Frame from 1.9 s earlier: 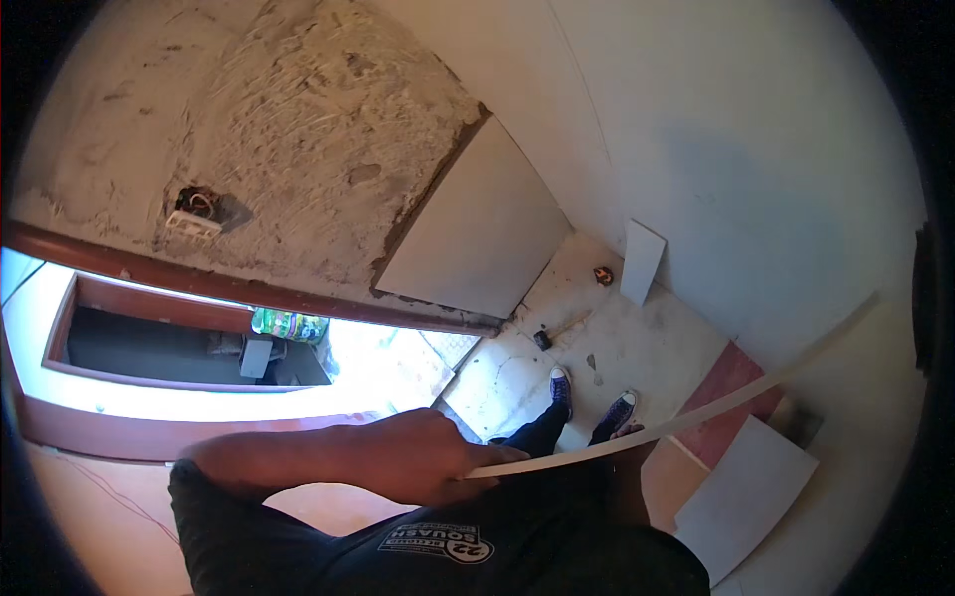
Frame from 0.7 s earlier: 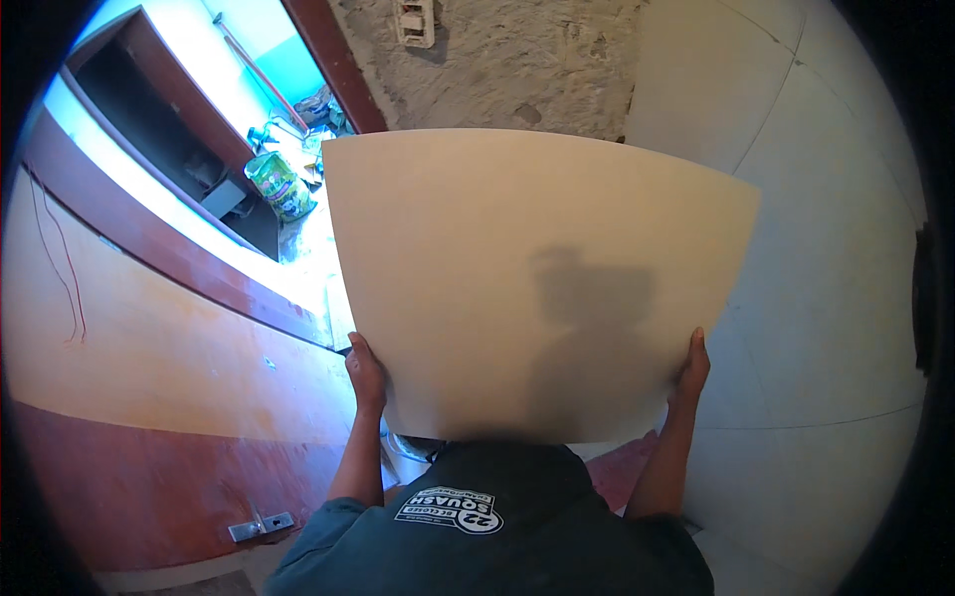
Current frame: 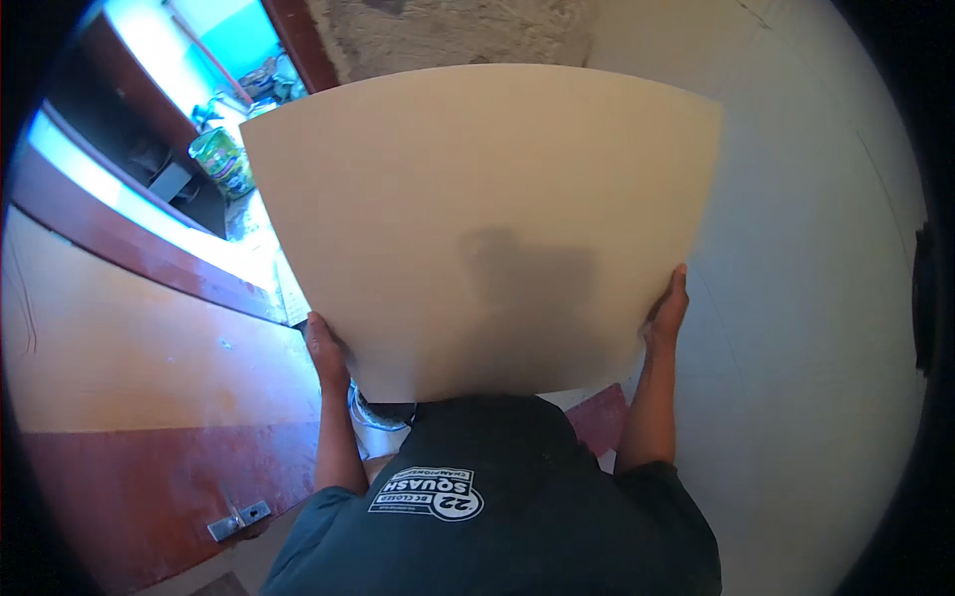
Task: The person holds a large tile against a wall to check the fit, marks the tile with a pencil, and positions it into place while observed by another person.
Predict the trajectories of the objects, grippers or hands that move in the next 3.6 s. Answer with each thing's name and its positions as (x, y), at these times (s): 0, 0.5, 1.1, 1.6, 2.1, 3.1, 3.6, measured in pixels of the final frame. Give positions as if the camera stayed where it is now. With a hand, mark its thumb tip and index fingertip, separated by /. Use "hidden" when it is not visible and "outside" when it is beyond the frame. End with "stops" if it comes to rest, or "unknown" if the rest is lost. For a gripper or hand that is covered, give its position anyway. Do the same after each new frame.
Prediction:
large beige ceramic tile: (489, 238) (514, 226) (522, 377) (517, 377) (503, 372) (500, 302) (490, 236)
left hand: (314, 317)/(331, 304) (292, 313)/(308, 291) (303, 304)/(342, 316) (290, 300)/(323, 304) (296, 302)/(327, 301) (336, 300)/(349, 299) (336, 271)/(347, 266)
right hand: (684, 269)/(662, 256) (726, 296)/(706, 272) (719, 332)/(686, 340) (717, 327)/(685, 322) (723, 325)/(699, 303) (728, 286)/(717, 275) (709, 245)/(694, 238)

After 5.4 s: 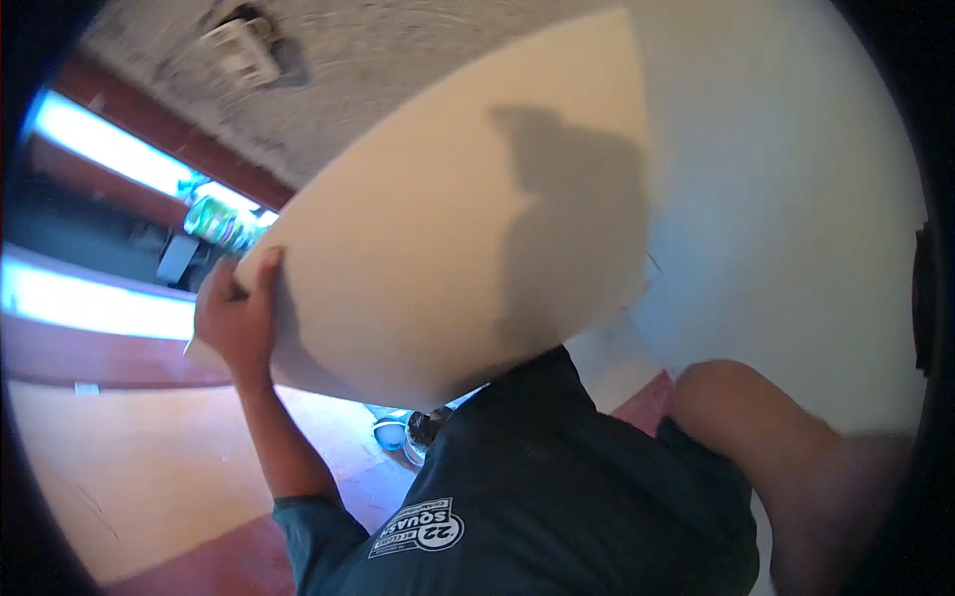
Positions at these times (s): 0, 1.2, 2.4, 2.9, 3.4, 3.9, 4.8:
large beige ceramic tile: (455, 246) (429, 244) (381, 495) (448, 566) outside outside (449, 571)
left hand: (270, 256)/(241, 281) (250, 227)/(243, 247) (215, 595)/(216, 594) outside outside unknown

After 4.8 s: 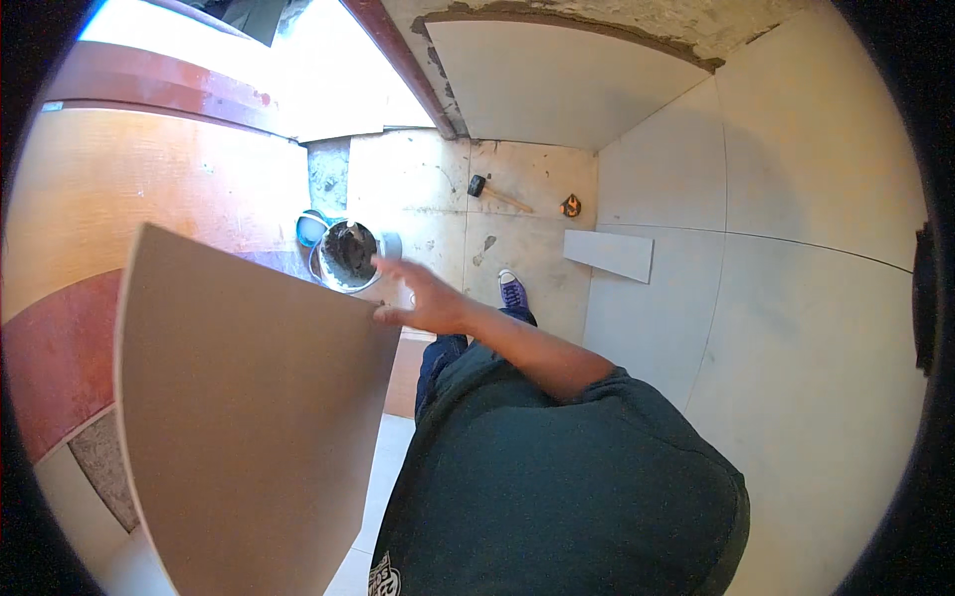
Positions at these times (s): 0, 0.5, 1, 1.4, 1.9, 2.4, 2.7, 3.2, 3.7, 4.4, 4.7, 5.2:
large beige ceramic tile: (254, 410) (327, 354) (363, 373) (378, 361) (451, 330) (538, 339) (556, 346) (555, 347) (560, 363) (576, 371) (578, 373) (579, 364)
left hand: outside (214, 545)/(218, 576) (252, 456)/(248, 478) (293, 407)/(258, 415) (391, 356)/(347, 335) (510, 362)/(492, 330) (536, 361)/(533, 330) (546, 338)/(552, 315) (546, 318)/(553, 319) (581, 347)/(581, 345) (589, 348)/(587, 346) (591, 359)/(592, 356)
right hand: (380, 319)/(381, 268) (272, 505)/(232, 468) (320, 440)/(313, 433) (354, 395)/(351, 388) (440, 385)/(441, 374) (531, 387)/(529, 374) (560, 391)/(557, 381) (561, 393)/(559, 381) (563, 402)/(565, 392) (567, 423)/(570, 425) (575, 420)/(578, 426) (578, 428)/(581, 429)

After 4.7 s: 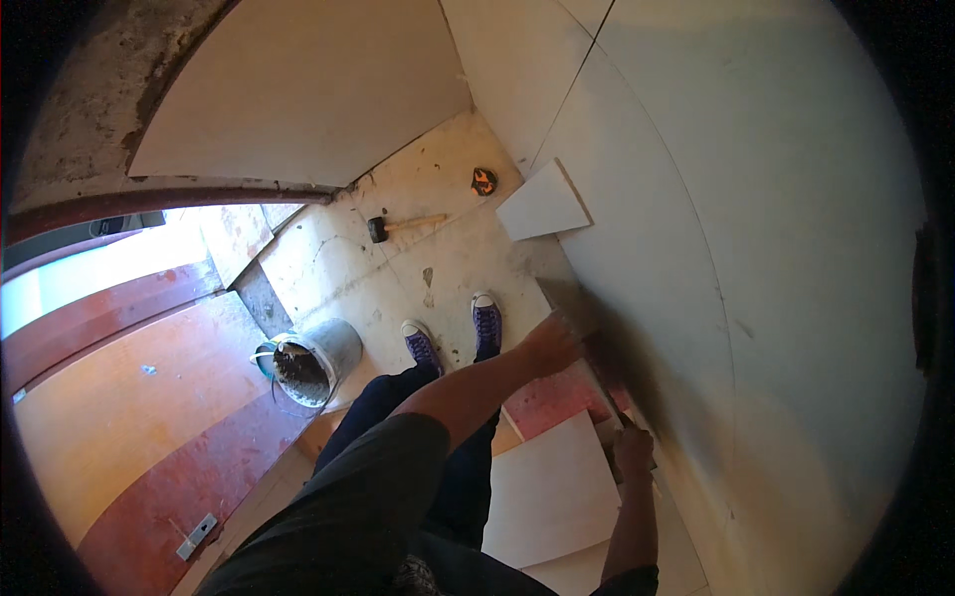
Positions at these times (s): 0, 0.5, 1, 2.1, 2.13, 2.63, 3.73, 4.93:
large beige ceramic tile: (594, 372) (591, 360) (600, 354) (616, 330) stops
left hand: (578, 348)/(575, 346) (589, 359)/(590, 354) (574, 335)/(582, 310) (339, 342)/(344, 344) (330, 334)/(335, 335) (289, 231)/(295, 234) (294, 171)/(290, 174) (292, 168)/(289, 184)
right hand: (619, 430)/(627, 433) (628, 436)/(634, 432) (646, 416)/(655, 417) (578, 435)/(598, 426) (565, 428)/(583, 419) (443, 248)/(454, 246) (320, 180)/(325, 190) (323, 181)/(325, 188)

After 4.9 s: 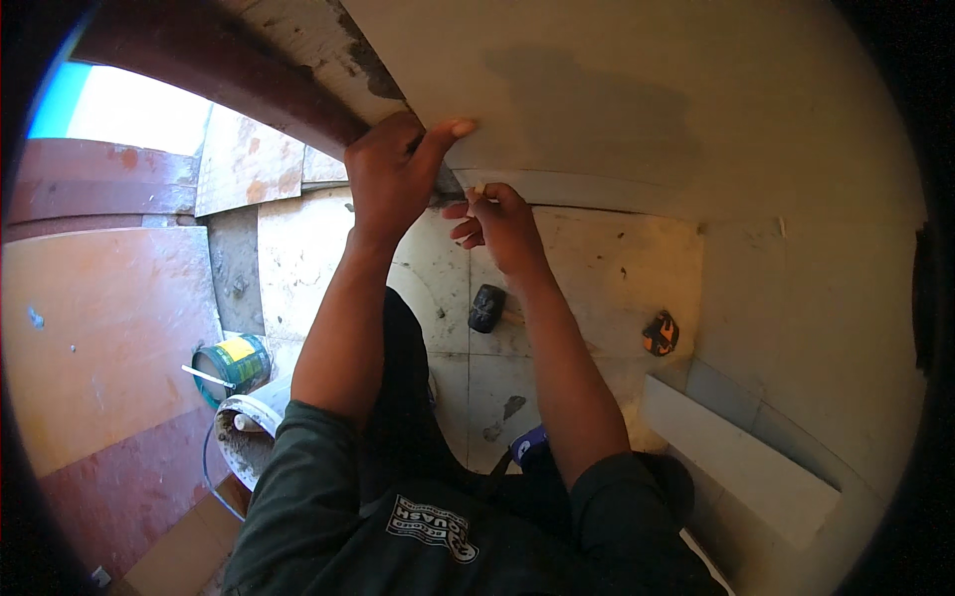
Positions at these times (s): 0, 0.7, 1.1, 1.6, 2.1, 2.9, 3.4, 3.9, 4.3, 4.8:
small pale tile spacer wedge: (477, 191) (472, 179) (470, 174) stops
left hand: (460, 123)/(422, 155) (465, 124)/(432, 145) (462, 124)/(433, 147) (463, 123)/(435, 142) (460, 124)/(432, 147) (463, 124)/(431, 150) (462, 120)/(430, 150) (466, 122)/(431, 149) (468, 123)/(441, 143) (471, 126)/(437, 150)
right hand: (476, 187)/(465, 201) (487, 178)/(484, 182) (481, 177)/(475, 178) (476, 176)/(466, 176) (473, 175)/(460, 179) (476, 173)/(460, 176) (476, 173)/(465, 174) (472, 178)/(453, 182) (463, 178)/(450, 180) (463, 172)/(450, 186)

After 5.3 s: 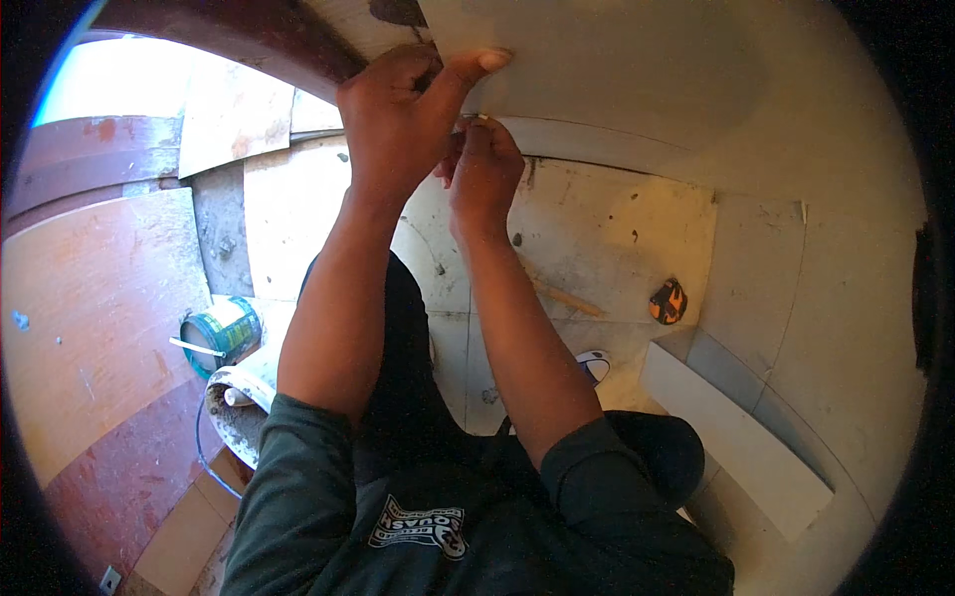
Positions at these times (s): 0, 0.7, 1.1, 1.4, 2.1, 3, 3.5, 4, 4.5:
small pale tile spacer wedge: (482, 118) (485, 157) (487, 128) (488, 123) stops
left hand: (494, 62)/(450, 94) (494, 66)/(438, 98) (491, 66)/(478, 59) (494, 70)/(484, 63) (493, 65)/(438, 101) (490, 62)/(449, 91) (485, 56)/(435, 97) (473, 57)/(431, 96) (486, 62)/(434, 98)
right hand: (474, 122)/(455, 133) (494, 141)/(485, 144) (508, 135)/(499, 135) (508, 128)/(500, 132) (498, 125)/(495, 127) (495, 123)/(485, 126) (493, 126)/(484, 130) (489, 126)/(486, 129) (490, 124)/(475, 131)

